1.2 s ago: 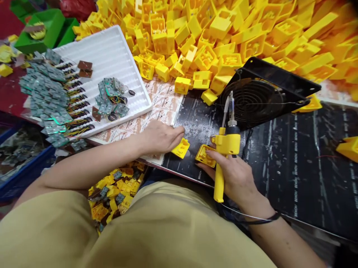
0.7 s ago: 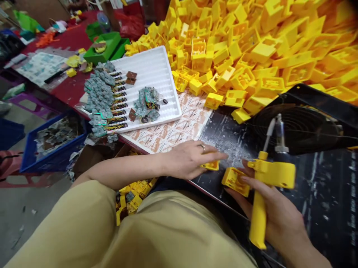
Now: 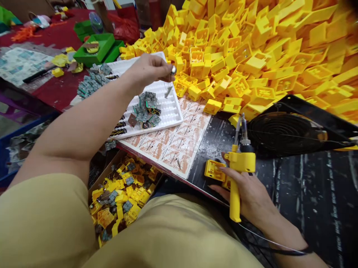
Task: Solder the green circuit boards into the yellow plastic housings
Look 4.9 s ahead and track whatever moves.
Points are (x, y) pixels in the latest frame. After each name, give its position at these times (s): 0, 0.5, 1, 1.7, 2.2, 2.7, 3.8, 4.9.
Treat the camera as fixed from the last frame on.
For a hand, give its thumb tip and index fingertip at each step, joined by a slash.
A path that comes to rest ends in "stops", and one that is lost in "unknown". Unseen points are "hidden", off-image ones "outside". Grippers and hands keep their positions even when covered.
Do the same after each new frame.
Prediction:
yellow soldering gun: (239, 164) (259, 156) (292, 166) (281, 174) (301, 190) (307, 209) (286, 206) (326, 210)
yellow plastic housing: (227, 181) (236, 176) stops
green circuit board with wires: (169, 89) (226, 146) (245, 160) (236, 168) hidden hidden hidden hidden
left hand: (178, 69)/(174, 80) (234, 119)/(222, 128) (217, 171)/(230, 170) (245, 159)/(243, 164) (208, 153)/(210, 154) (211, 154)/(210, 155) (210, 154)/(206, 155) (211, 155)/(206, 154)
right hand: (215, 181)/(217, 168) (217, 173)/(243, 161) (244, 167)/(268, 167) (234, 176)/(256, 178) (267, 199)/(276, 189) (301, 211)/(322, 196) (297, 217)/(293, 220) (295, 236)/(334, 194)

